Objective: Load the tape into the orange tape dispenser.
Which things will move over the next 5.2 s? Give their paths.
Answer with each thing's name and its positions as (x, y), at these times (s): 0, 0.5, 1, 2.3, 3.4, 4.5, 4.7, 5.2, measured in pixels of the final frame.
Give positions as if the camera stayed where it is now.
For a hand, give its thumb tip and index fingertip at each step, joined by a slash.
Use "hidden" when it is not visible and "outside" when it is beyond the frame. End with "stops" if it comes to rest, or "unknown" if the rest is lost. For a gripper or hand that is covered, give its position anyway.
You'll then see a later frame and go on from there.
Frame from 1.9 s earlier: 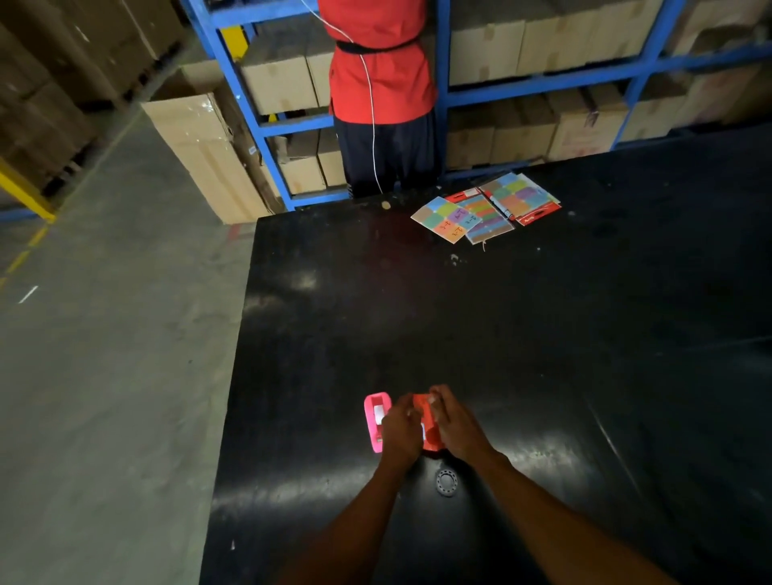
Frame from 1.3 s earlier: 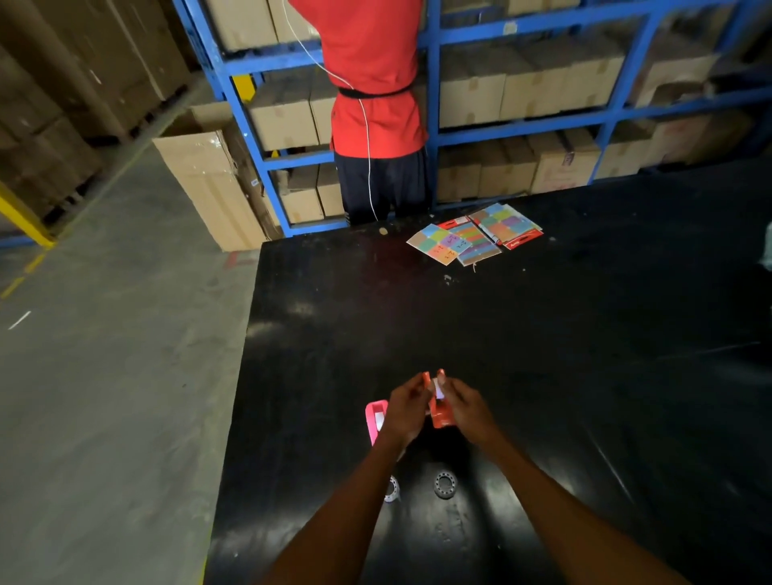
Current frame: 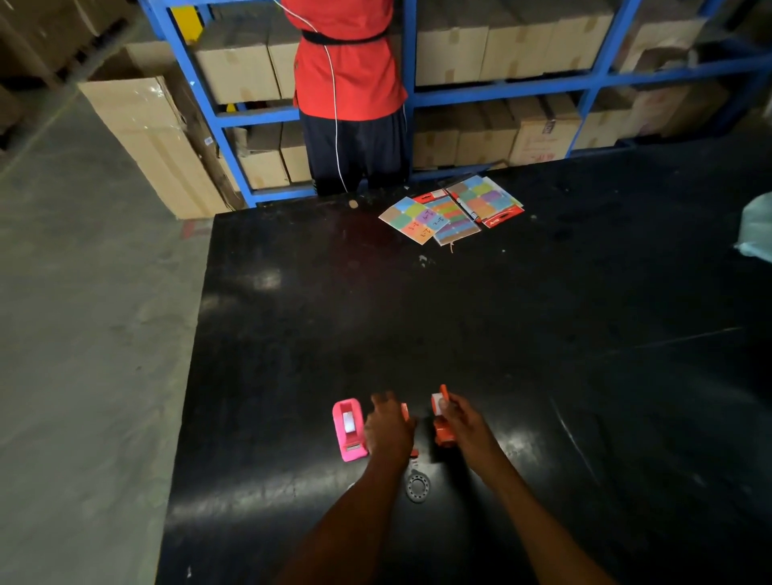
orange tape dispenser body: (443, 417) (453, 425) (492, 431) (458, 487) (437, 464) (442, 429) (441, 424) (442, 415)
orange dispenser side half: (408, 426) (397, 433) (397, 433) (397, 433) (397, 433) (404, 415) (408, 407) (425, 409)
tape roll with dark core: (417, 486) (417, 486) hidden (420, 485) (420, 453) (443, 415) (441, 411) (439, 403)
thin whitish tape roll: (437, 404) (431, 410) (461, 461) hidden hidden (456, 465) stops
left hand: (415, 418)/(393, 397) (450, 418)/(448, 399) (464, 470)/(465, 454) (436, 501)/(418, 468) (432, 466)/(417, 469) (411, 423)/(395, 407) (409, 415)/(397, 399) (429, 404)/(422, 392)
right hand: (440, 405)/(437, 397) (456, 400)/(438, 402) (498, 412)/(485, 412) (459, 468)/(451, 464) (435, 447)/(429, 431) (447, 414)/(437, 410) (446, 408)/(438, 401) (446, 399)/(439, 388)

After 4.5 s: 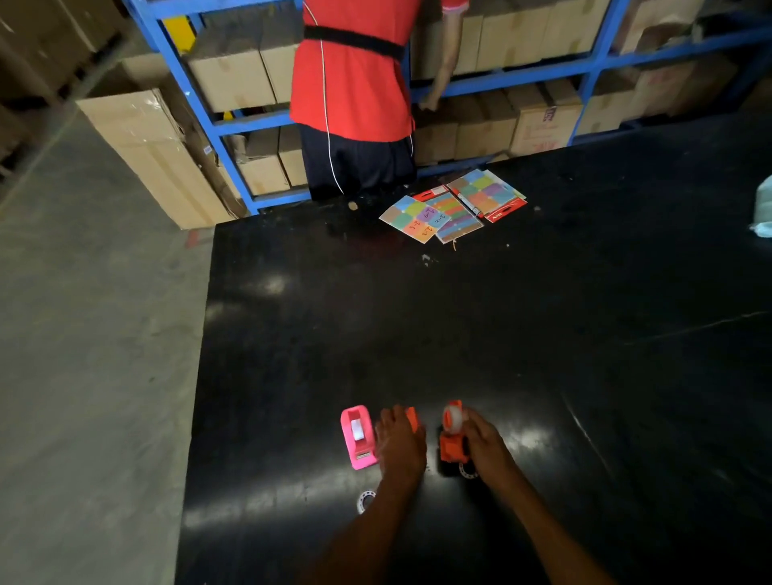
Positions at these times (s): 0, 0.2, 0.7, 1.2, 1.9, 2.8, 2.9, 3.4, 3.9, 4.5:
orange tape dispenser body: (452, 434) (450, 430) (451, 419) (449, 431) (429, 443) (417, 443) (412, 444) (418, 446) (405, 431) (402, 415)
orange dispenser side half: (413, 421) (416, 413) (433, 416) (430, 437) (412, 450) (403, 447) (398, 449) (406, 450) (393, 432) (391, 418)
tape roll with dark core: (452, 419) (450, 414) (449, 407) (445, 419) (424, 432) (413, 429) (408, 428) (419, 433) (403, 412) (399, 405)
left hand: (421, 428)/(404, 413) (419, 420)/(405, 404) (437, 409)/(430, 397) (441, 434)/(433, 417) (425, 445)/(415, 425) (408, 437)/(412, 424) (404, 432)/(413, 424) (414, 427)/(418, 419) (398, 406)/(420, 408) (398, 409)/(419, 424)
right hand: (457, 419)/(446, 414) (456, 412)/(447, 404) (454, 403)/(448, 391) (454, 409)/(443, 398) (431, 422)/(419, 412) (425, 418)/(416, 415) (420, 417)/(418, 391) (416, 422)/(411, 416) (412, 437)/(417, 435) (414, 457)/(419, 460)

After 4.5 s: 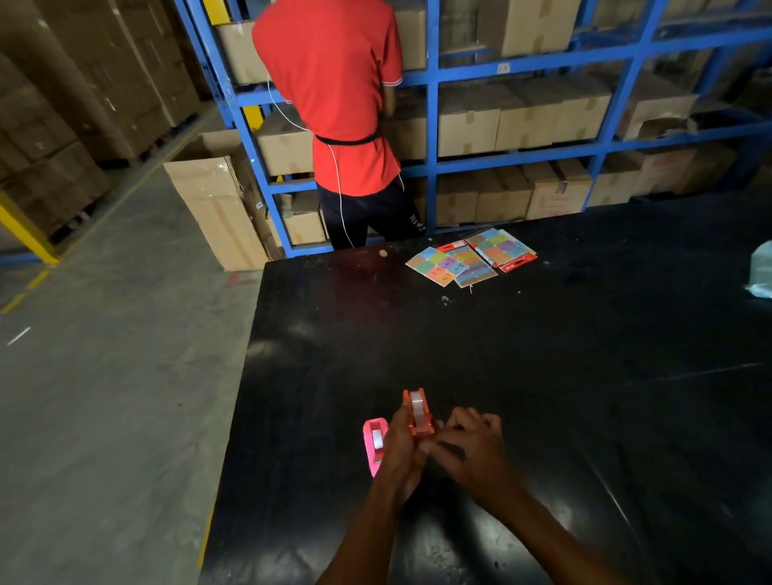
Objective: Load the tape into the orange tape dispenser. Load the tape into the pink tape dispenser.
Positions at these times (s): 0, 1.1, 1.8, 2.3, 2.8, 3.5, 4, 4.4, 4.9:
orange tape dispenser body: (420, 414) (433, 432) stops
orange dispenser side half: (410, 414) (425, 433) stops
tape roll with dark core: (417, 404) (430, 421) (432, 428) stops
thin whitish tape roll: (477, 484) (477, 484) (477, 484) (476, 487) (447, 435) (412, 435) (424, 434) (421, 502) (428, 509)
left hand: (416, 408)/(434, 422) (421, 442)/(427, 437) (421, 452)/(429, 442) (400, 454)/(405, 451) (343, 462)/(343, 451) (383, 461)/(370, 448) (382, 463)/(372, 449) (383, 460)/(373, 448) (382, 456)/(377, 446)
right hand: (429, 438)/(433, 446) (429, 420)/(429, 426) (468, 443)/(460, 441) (471, 501)/(472, 471) (434, 443)/(438, 433) (402, 445)/(409, 435) (407, 429)/(418, 444) (413, 503)/(420, 497) (416, 522)/(420, 487)

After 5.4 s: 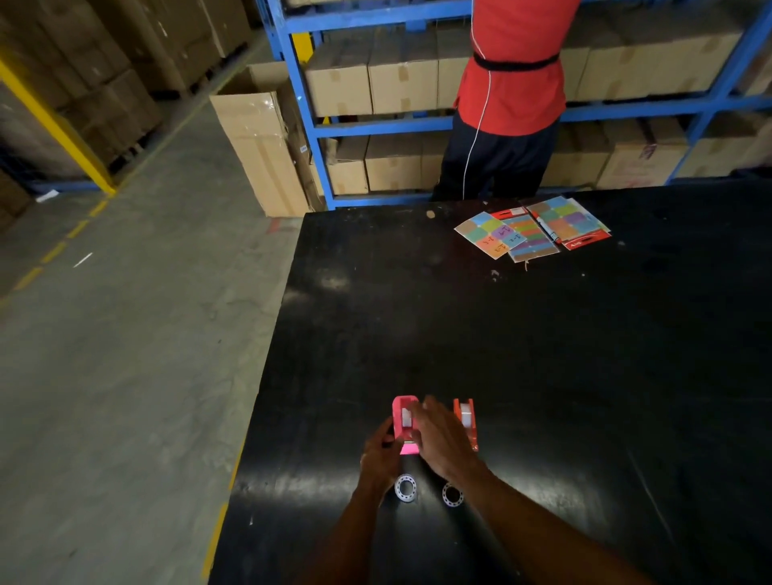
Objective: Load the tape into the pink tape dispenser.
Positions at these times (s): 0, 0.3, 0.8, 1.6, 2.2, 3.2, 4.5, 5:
tape roll with blue-white core: (405, 487) (405, 487) (405, 487) (405, 487) (401, 483) (393, 484) (405, 414) (407, 416)
thin whitish tape roll: (407, 417) (405, 415) (416, 435) (433, 521) hidden hidden (436, 517) (436, 517)
small pale plastic tape spindle: hidden hidden (413, 435) (367, 478) (366, 460) (382, 484) hidden hidden
left hand: (409, 436)/(402, 422) (409, 436)/(403, 420) (408, 435)/(409, 429) (374, 471)/(376, 467) (370, 460)/(372, 455) (384, 489)/(388, 487) (385, 438)/(388, 424) (396, 427)/(398, 404)
right hand: (413, 433)/(409, 407) (404, 428)/(406, 414) (416, 447)/(408, 431) (422, 545)/(432, 506) (399, 502)/(399, 467) (385, 488)/(384, 490) (398, 419)/(404, 406) (401, 421)/(406, 402)

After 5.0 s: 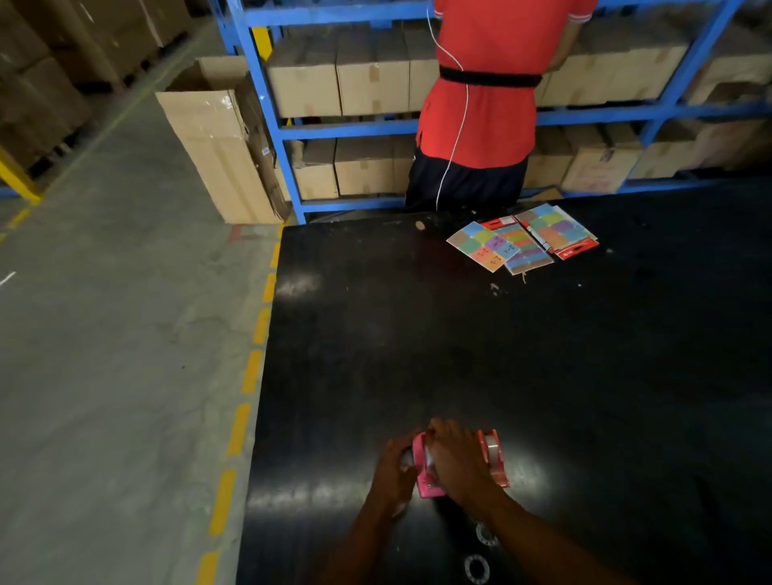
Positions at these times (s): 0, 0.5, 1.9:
right hand: (427, 464)/(429, 441) (427, 462)/(429, 452) (438, 493)/(434, 480)

